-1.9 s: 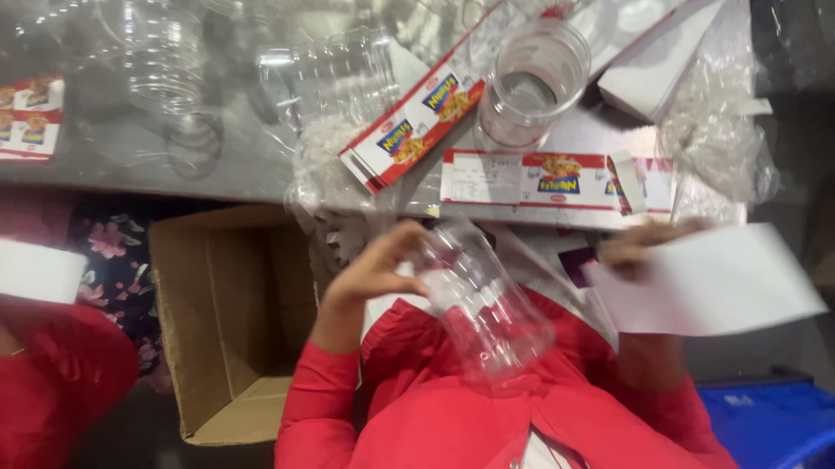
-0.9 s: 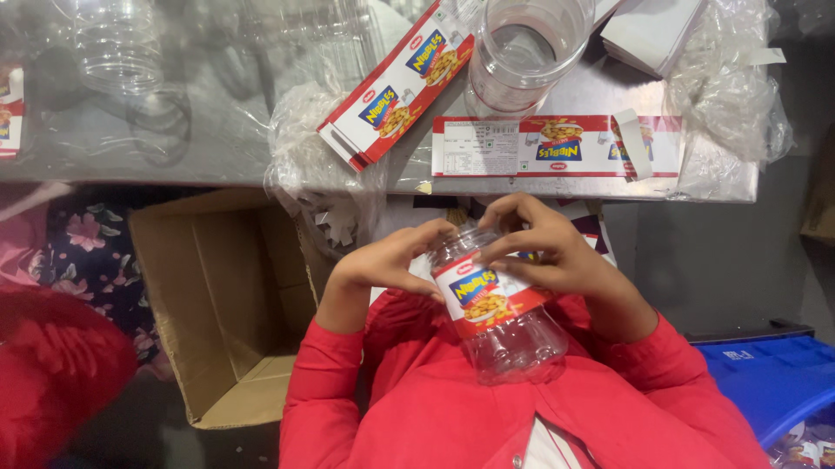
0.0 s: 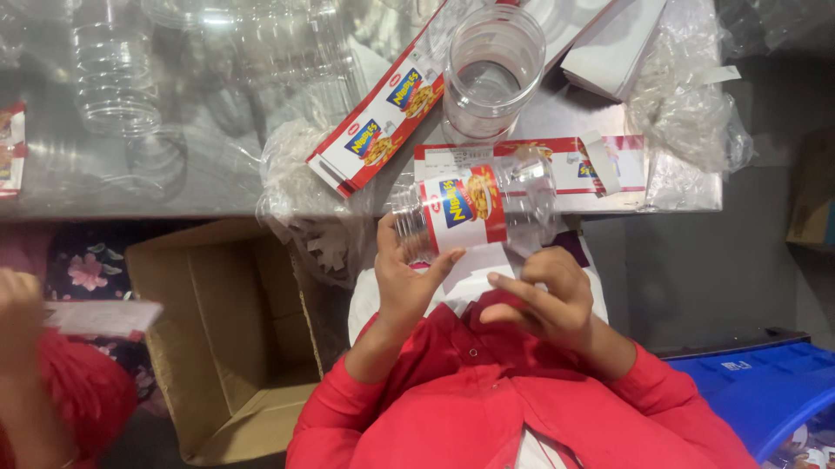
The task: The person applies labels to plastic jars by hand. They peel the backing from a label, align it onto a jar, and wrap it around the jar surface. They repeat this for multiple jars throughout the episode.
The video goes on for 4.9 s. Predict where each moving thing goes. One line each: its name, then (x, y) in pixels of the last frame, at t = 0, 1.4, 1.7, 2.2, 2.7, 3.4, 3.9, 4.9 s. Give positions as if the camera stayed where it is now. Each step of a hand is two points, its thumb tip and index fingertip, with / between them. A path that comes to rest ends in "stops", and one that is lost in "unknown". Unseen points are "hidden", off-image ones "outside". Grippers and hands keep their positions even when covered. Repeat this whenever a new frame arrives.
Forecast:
clear plastic jar: (472, 208) (239, 307) (251, 305) (271, 303) stops
red and white Nibbles label: (465, 208) (246, 308) hidden hidden hidden hidden hidden hidden
red and white Nibbles label: (561, 167) (561, 167) (539, 172) (533, 170) (498, 187) (503, 244) (592, 233) (523, 253)
left hand: (461, 252)/(412, 210) (12, 406)/outside (286, 261)/(249, 242) (434, 199)/(438, 176) (451, 276)/(454, 241) (393, 249)/(400, 255) (426, 241)/(431, 233) (346, 249)/(360, 249)
right hand: (485, 314)/(498, 279) (426, 338)/(379, 292) (472, 201)/(470, 167) (483, 208)/(488, 199) (474, 278)/(479, 217) (531, 243)/(525, 228) (729, 223)/(773, 194) (556, 246)/(549, 238)

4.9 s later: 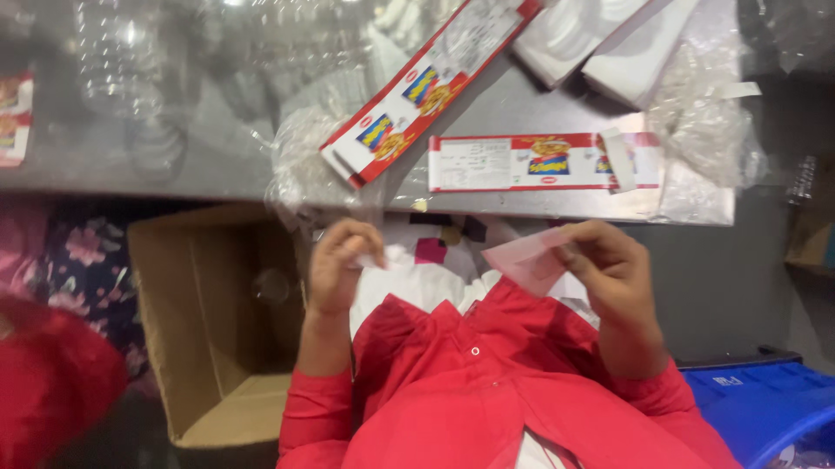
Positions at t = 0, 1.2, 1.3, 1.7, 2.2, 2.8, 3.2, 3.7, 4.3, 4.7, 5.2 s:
red and white Nibbles label: (532, 258) (687, 361) (729, 358) (580, 284) (473, 311) (467, 263) (464, 186) (491, 223) (471, 223) (257, 273) hidden
clear plastic jar: hidden (292, 37) (314, 28) (480, 319) (482, 323) (484, 283) (479, 187) (497, 228) (483, 226) (244, 275) hidden
left hand: (354, 243)/(368, 244) (357, 56)/(362, 51) (354, 63)/(338, 62) (451, 284)/(460, 266) (427, 328)/(475, 243) (431, 289)/(449, 213) (456, 233)/(422, 208) (469, 241)/(445, 208) (416, 219)/(422, 196) (322, 225)/(391, 213) (451, 189)/(454, 152)
right hand: (564, 253)/(557, 245) (746, 362)/(699, 346) (789, 339)/(755, 321) (511, 301)/(501, 280) (499, 305)/(485, 287) (529, 296)/(508, 244) (489, 267)/(496, 246) (500, 286)/(504, 282) (577, 219)/(573, 199) (504, 204)/(508, 181) (513, 195)/(515, 188)

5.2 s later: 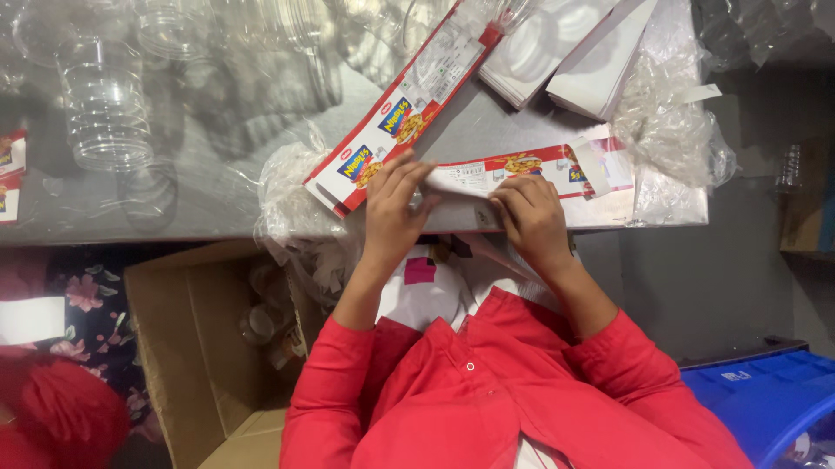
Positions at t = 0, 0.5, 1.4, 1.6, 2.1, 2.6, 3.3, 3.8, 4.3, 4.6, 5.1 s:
red and white Nibbles label: (509, 176) (348, 197) (81, 368) (88, 421) (66, 404) (88, 378) (97, 351) (213, 270) (437, 309) (423, 283) (439, 279)
white backing paper strip: (590, 167) (549, 170) (296, 289) (310, 296) (331, 308) hidden hidden hidden hidden hidden hidden
left hand: (431, 202)/(430, 166) (256, 225)/(248, 225) outside outside (62, 433)/(42, 450) (110, 399)/(79, 405) (182, 337)/(164, 341) (399, 303)/(398, 290) (447, 288)/(445, 267) (454, 271)/(451, 259) (443, 275)/(444, 262)
right hand: (492, 202)/(494, 195) (578, 181)/(584, 157) (355, 281)/(333, 263) (347, 318)/(344, 298) (351, 318)/(343, 306) (338, 308)/(340, 267) (337, 324)/(331, 296) (406, 363)/(398, 303) (471, 295)/(466, 282) (470, 281)/(465, 266) (480, 272)/(478, 260)

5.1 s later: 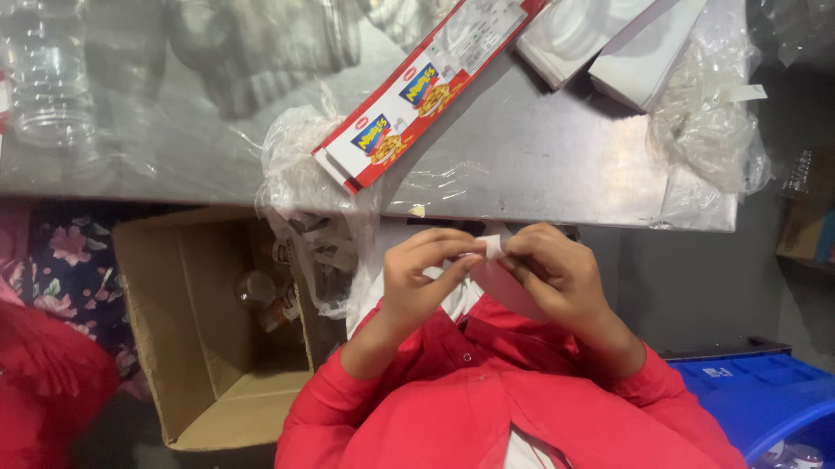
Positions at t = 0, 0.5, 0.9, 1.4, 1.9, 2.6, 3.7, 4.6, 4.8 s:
red and white Nibbles label: (506, 280) (488, 272) (520, 263) (488, 265) (512, 262) (532, 255) (513, 283) (491, 274) (496, 265)
left hand: (472, 262)/(474, 249) (475, 263)/(472, 257) (398, 246)/(408, 245) (485, 254)/(480, 244) (385, 235)/(396, 243) (513, 288)/(502, 254) (485, 259)/(491, 238) (460, 248)/(458, 245) (375, 242)/(376, 241)
right hand: (509, 262)/(510, 250) (489, 269)/(485, 257) (549, 254)/(545, 245) (504, 261)/(502, 250) (538, 254)/(537, 245) (569, 248)/(578, 236) (517, 263)/(505, 239) (503, 263)/(499, 253) (528, 257)/(525, 246)

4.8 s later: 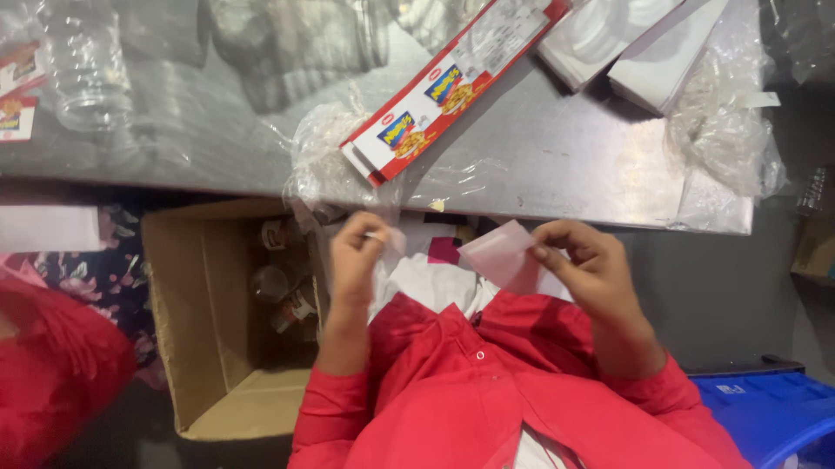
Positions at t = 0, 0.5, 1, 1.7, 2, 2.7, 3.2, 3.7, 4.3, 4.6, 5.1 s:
red and white Nibbles label: (506, 258) (478, 284) (540, 224) (654, 415) (661, 265) (597, 300) (563, 223) (567, 180) (596, 219) (591, 213) (570, 182)
clear plastic jar: hidden hidden hidden outside (572, 321) (590, 320) (603, 254) (590, 180) (614, 223) (606, 219) (624, 198)
left hand: (387, 233)/(388, 232) (433, 257)/(428, 243) (492, 216)/(499, 167) (441, 18)/outside (473, 301)/(499, 251) (472, 320)/(520, 259) (472, 258)/(473, 186) (503, 223)/(458, 170) (496, 214)/(495, 183) (487, 202)/(494, 183) (507, 244)/(488, 241)
right hand: (538, 251)/(535, 241) (503, 251)/(491, 244) (565, 242)/(567, 221) (610, 391)/(570, 365) (628, 261)/(636, 239) (559, 291)/(548, 276) (556, 294)/(562, 242) (526, 265)/(541, 247) (540, 264)/(549, 258) (543, 247)/(558, 237) (539, 242)/(518, 232)

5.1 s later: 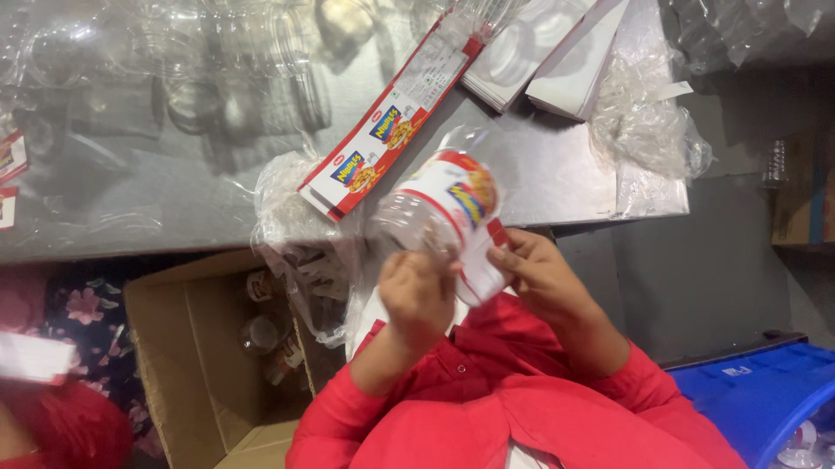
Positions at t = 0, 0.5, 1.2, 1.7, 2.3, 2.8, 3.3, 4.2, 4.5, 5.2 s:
red and white Nibbles label: (450, 193) (413, 227) (260, 295) (241, 300) stops
clear plastic jar: (437, 202) (395, 233) (260, 295) (242, 302) stops
red and white Nibbles label: (483, 267) (458, 293) (614, 258) (464, 282) (455, 288) (465, 272) (531, 256) (488, 286) (484, 274) (495, 261)
left hand: (462, 255)/(442, 255) (411, 270)/(373, 241) (219, 304)/(168, 277) (445, 292)/(455, 256) (444, 269)/(441, 244) (434, 259)/(442, 255) (472, 276)/(472, 256) (463, 270)/(464, 246) (474, 261)/(470, 245) (310, 249)/(316, 244)
right hand: (500, 249)/(481, 243) (488, 265)/(478, 268) (681, 216)/(691, 211) (496, 297)/(492, 291) (468, 280)/(462, 265) (483, 281)/(478, 272) (572, 261)/(574, 238) (486, 276)/(481, 265) (487, 268)/(478, 255) (521, 244)/(505, 224)

